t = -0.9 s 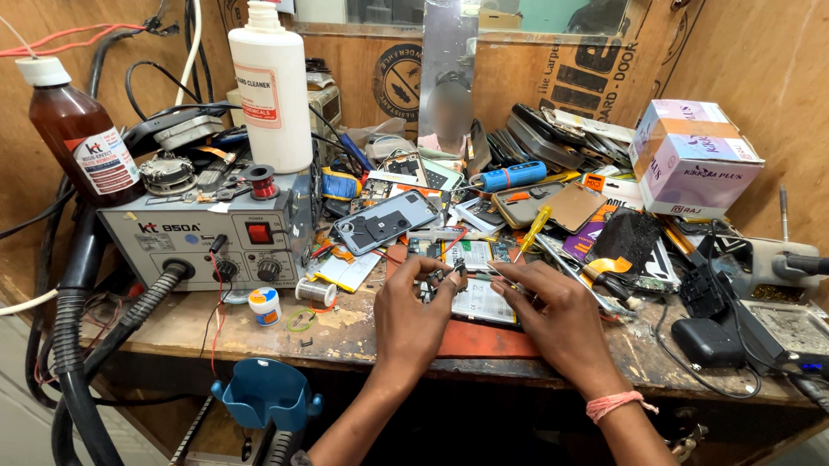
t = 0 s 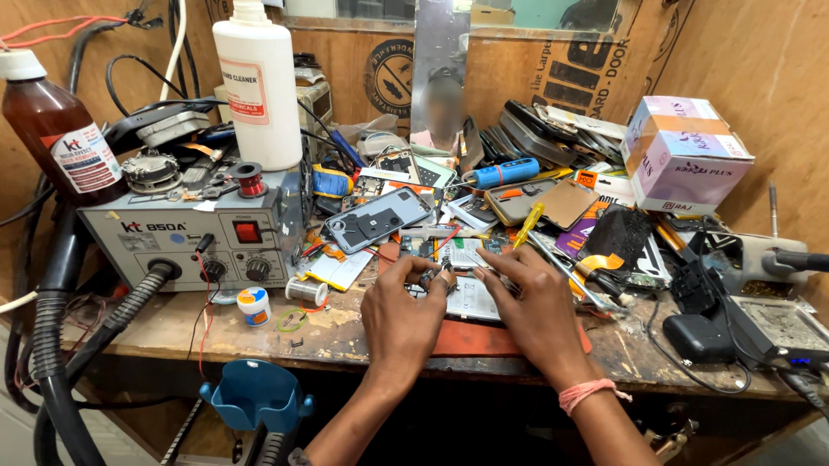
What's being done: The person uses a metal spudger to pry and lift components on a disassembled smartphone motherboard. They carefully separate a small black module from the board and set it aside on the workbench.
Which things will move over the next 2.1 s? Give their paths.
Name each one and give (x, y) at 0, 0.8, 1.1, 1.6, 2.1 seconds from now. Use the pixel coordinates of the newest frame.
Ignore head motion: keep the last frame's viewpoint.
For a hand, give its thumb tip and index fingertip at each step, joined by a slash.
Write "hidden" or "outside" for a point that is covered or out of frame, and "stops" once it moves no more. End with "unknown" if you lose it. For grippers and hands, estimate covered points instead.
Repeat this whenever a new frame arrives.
small black phone module: (444, 271) (456, 276) (456, 277) stops
left hand: (444, 274)/(433, 272) (448, 273)/(442, 272) (449, 273)/(440, 270) (456, 278)/(446, 269) (458, 278)/(450, 269)

